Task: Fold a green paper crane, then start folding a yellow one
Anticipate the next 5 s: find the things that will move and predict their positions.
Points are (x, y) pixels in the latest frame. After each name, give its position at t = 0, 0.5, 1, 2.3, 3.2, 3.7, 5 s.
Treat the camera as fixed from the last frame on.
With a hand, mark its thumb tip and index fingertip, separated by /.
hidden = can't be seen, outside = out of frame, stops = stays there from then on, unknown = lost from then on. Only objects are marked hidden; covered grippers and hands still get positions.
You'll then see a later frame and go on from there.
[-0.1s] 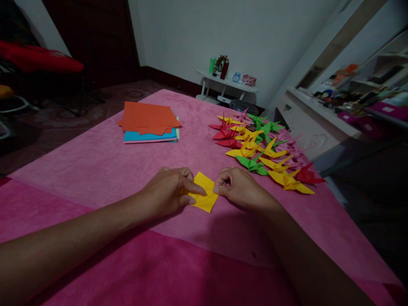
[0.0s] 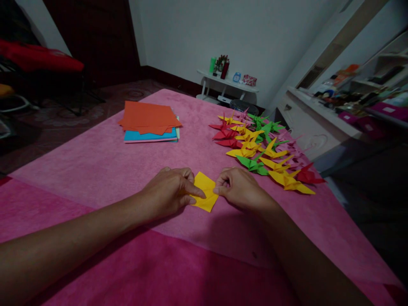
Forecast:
left hand: (194, 200)/(205, 196) (195, 201)/(206, 199) (197, 199)/(197, 173) (198, 170)/(188, 175) (189, 171)/(186, 176) (186, 171)/(187, 173) (185, 166)/(188, 168)
right hand: (216, 189)/(219, 190) (220, 175)/(222, 181) (211, 181)/(218, 186) (200, 182)/(198, 179) (198, 189)/(200, 186) (199, 187)/(201, 188) (197, 190)/(200, 188)

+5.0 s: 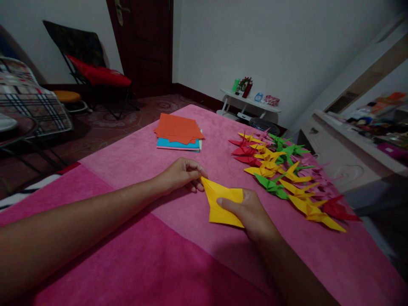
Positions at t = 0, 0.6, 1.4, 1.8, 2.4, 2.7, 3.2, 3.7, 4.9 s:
partly folded yellow origami paper: (221, 202) (222, 204) (221, 206) (222, 203) (236, 184) (246, 182) (238, 184) (235, 177) (236, 169)
left hand: (207, 176)/(208, 178) (206, 190)/(208, 184) (207, 183)/(199, 190) (205, 169)/(198, 181) (235, 167)/(228, 173) (249, 177)/(236, 181) (245, 183)/(240, 185) (241, 174)/(238, 173) (241, 169)/(235, 166)
right hand: (216, 200)/(218, 199) (217, 203)/(219, 201) (216, 204)/(216, 202) (217, 201)/(218, 198) (234, 183)/(232, 179) (251, 179)/(247, 178) (246, 180)/(243, 185) (241, 181)/(236, 183) (244, 180)/(243, 178)

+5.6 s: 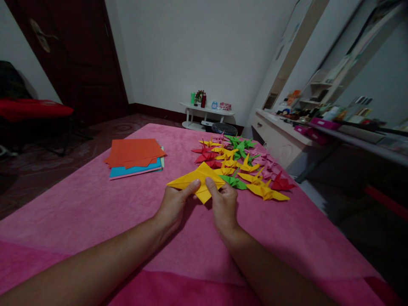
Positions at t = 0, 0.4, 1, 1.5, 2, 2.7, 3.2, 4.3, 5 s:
partly folded yellow origami paper: (200, 180) (200, 182) (199, 184) (201, 185) (208, 182) (200, 185) (200, 185) (200, 184) (198, 196)
left hand: (201, 181)/(202, 176) (200, 181)/(201, 177) (197, 178)/(196, 177) (185, 168)/(186, 182) (183, 174)/(179, 160) (197, 188)/(197, 188) (198, 191)/(197, 179) (198, 187)/(191, 167) (201, 189)/(196, 194)
right hand: (208, 178)/(205, 182) (218, 176)/(209, 180) (202, 185)/(202, 180) (205, 184)/(205, 180) (209, 183)/(213, 183) (201, 189)/(196, 191) (205, 186)/(205, 177) (204, 186)/(207, 184) (201, 189)/(203, 197)

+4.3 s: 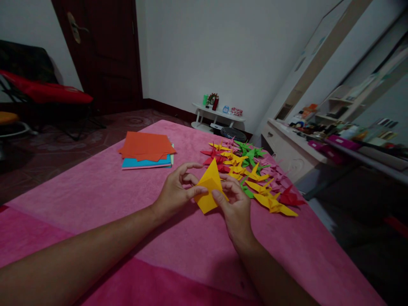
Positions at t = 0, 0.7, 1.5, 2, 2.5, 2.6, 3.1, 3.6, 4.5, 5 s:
partly folded yellow origami paper: (210, 186) (207, 198) (204, 195) (213, 178) (221, 208) (220, 210) (213, 195) (205, 205) stops
left hand: (209, 189)/(202, 168) (210, 191)/(204, 196) (205, 180)/(198, 195) (208, 184)/(210, 187) (211, 189)/(212, 197) (218, 208)/(218, 204) (209, 200)/(204, 191) (199, 210)/(196, 199) (196, 216)/(200, 209) (188, 221)/(199, 217)
right hand: (214, 189)/(217, 187) (211, 191)/(211, 200) (221, 183)/(216, 194) (216, 186)/(216, 181) (228, 202)/(221, 194) (226, 204)/(218, 197) (220, 193)/(217, 191) (217, 200)/(218, 200) (218, 221)/(214, 213) (214, 213)/(215, 218)

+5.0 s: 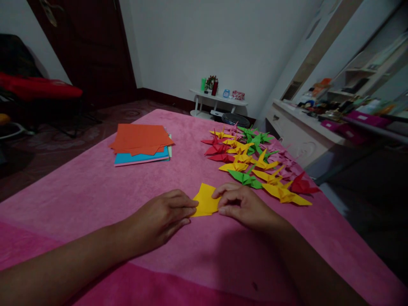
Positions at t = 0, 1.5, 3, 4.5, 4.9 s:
left hand: (190, 220)/(202, 214) (191, 220)/(203, 216) (197, 205)/(196, 209) (199, 207)/(197, 195) (205, 206)/(201, 202)
right hand: (219, 209)/(220, 214) (215, 201)/(221, 206) (219, 199)/(226, 206) (217, 200)/(219, 193) (219, 192)/(225, 192)

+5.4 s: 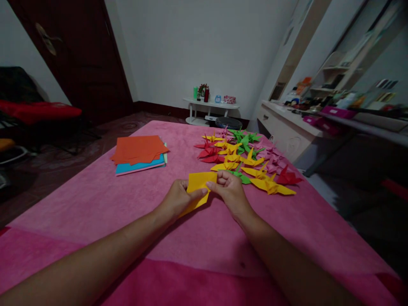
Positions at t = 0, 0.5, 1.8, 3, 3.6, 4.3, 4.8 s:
partly folded yellow origami paper: (198, 190) (194, 186) (197, 185) (197, 185) (206, 180) (205, 170) (194, 177)
left hand: (211, 190)/(209, 190) (208, 187)/(206, 186) (209, 186)/(206, 189) (208, 188)/(206, 192) (204, 188)/(196, 196) (194, 172)/(192, 173) (190, 170)/(189, 173)
right hand: (206, 184)/(211, 179) (202, 183)/(207, 187) (208, 182)/(212, 185) (209, 178)/(207, 191) (212, 176)/(214, 183) (215, 175)/(213, 178) (222, 173)/(205, 177)

